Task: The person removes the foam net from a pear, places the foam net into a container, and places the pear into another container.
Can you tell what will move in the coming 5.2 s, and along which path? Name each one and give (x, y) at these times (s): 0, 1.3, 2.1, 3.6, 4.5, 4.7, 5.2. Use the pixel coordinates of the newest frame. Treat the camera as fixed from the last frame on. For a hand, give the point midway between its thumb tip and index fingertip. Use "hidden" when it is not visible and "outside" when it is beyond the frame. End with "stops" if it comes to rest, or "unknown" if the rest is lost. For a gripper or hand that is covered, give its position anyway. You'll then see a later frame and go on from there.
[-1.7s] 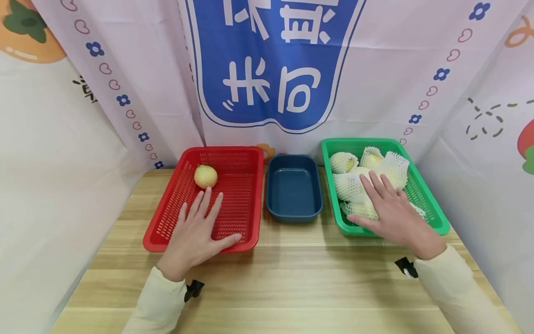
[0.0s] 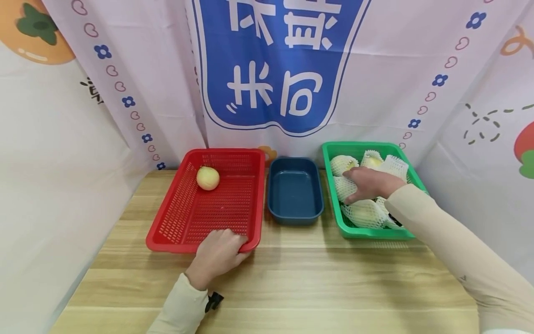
yellow pear: (347, 188) (342, 188) (343, 184) (333, 203) (299, 258) (295, 260) (291, 262)
white foam net: (345, 188) (341, 188) (342, 184) (330, 203) (297, 258) (294, 260) (290, 262)
right hand: (336, 187) (333, 192) (333, 187) (321, 203) (288, 257) (284, 259) (280, 261)

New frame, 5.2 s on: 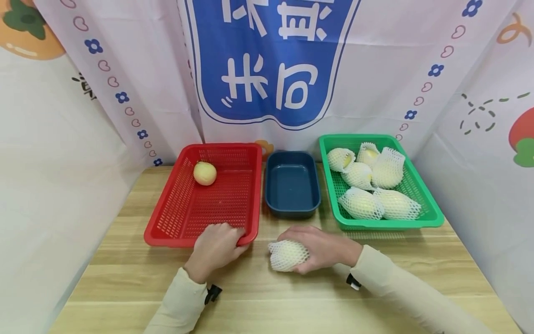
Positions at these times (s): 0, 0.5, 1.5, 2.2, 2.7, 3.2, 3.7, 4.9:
yellow pear: (289, 255) (296, 252) (296, 250) (300, 248) (298, 248) stops
white foam net: (287, 255) (294, 252) (294, 250) (298, 247) (301, 248) (302, 247) (306, 248) (311, 244)
left hand: (235, 245) (236, 245) (274, 254) (270, 250) (278, 247) (284, 246) (296, 246) (292, 245)
right hand: (278, 254) (286, 250) (285, 252) (296, 245) (299, 245) (299, 246) (300, 247) (315, 239)

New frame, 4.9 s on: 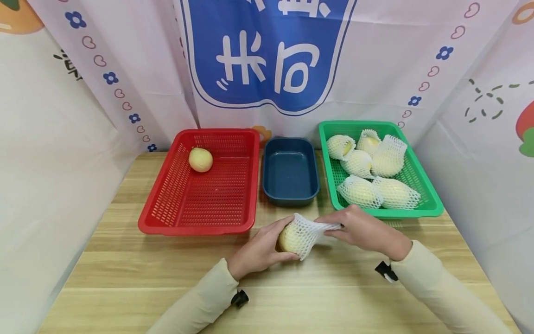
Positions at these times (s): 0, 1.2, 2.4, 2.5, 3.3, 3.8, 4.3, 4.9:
white foam net: (309, 235) (298, 152) (280, 167) (277, 169) (282, 179) stops
right hand: (313, 229) (305, 152) (277, 166) (276, 172) (272, 183) (307, 181) (324, 194) (329, 206)

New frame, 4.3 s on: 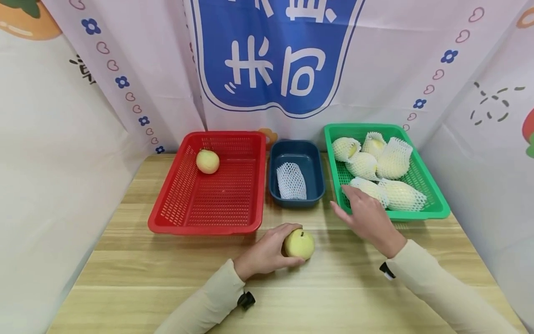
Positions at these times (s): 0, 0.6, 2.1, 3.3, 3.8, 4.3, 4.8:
yellow pear: (299, 244) (299, 244) (248, 163) stops
left hand: (296, 242) (296, 243) (244, 162) (241, 158) (240, 158) (242, 160) (242, 154)
right hand: (330, 195) (335, 207) stops

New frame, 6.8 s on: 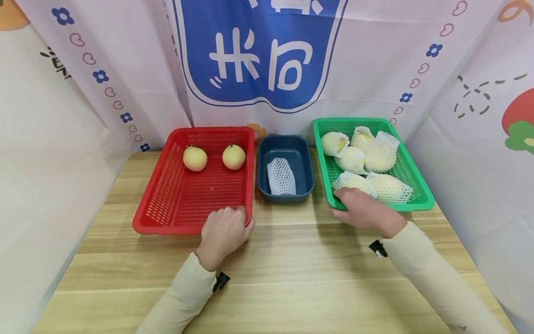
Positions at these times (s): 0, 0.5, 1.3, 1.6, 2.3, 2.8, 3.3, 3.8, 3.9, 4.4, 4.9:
yellow pear: (354, 185) (354, 185) (349, 184) (349, 184) (350, 173) (347, 169) (320, 193) (296, 226) (293, 230) (287, 242) (289, 242)
white foam net: (353, 185) (353, 185) (346, 184) (345, 184) (347, 173) (344, 170) (315, 192) (291, 225) (288, 230) (283, 242) (285, 242)
right hand: (324, 204) (339, 176) (339, 184) (339, 184) (342, 174) (338, 170) (309, 193) (285, 225) (283, 229) (277, 240) (277, 240)

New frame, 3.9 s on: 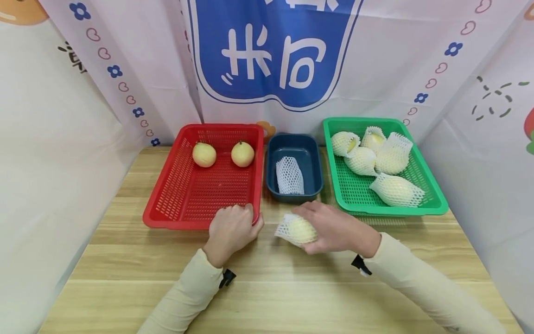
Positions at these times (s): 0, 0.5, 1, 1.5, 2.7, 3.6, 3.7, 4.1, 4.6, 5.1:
yellow pear: (300, 230) (295, 242) (297, 242) (299, 236) (302, 238) (296, 241) (295, 240) (290, 235) (288, 236) (289, 239)
white foam net: (296, 229) (291, 242) (293, 242) (296, 236) (300, 238) (301, 240) (302, 240) (306, 236) (318, 233) (333, 222)
left hand: (246, 220) (246, 220) (248, 221) (266, 239) (283, 235) (288, 238) (288, 237) (286, 233) (286, 237) (285, 240)
right hand: (290, 229) (284, 240) (285, 239) (289, 235) (293, 235) (290, 235) (291, 234) (299, 228) (316, 225) (338, 214)

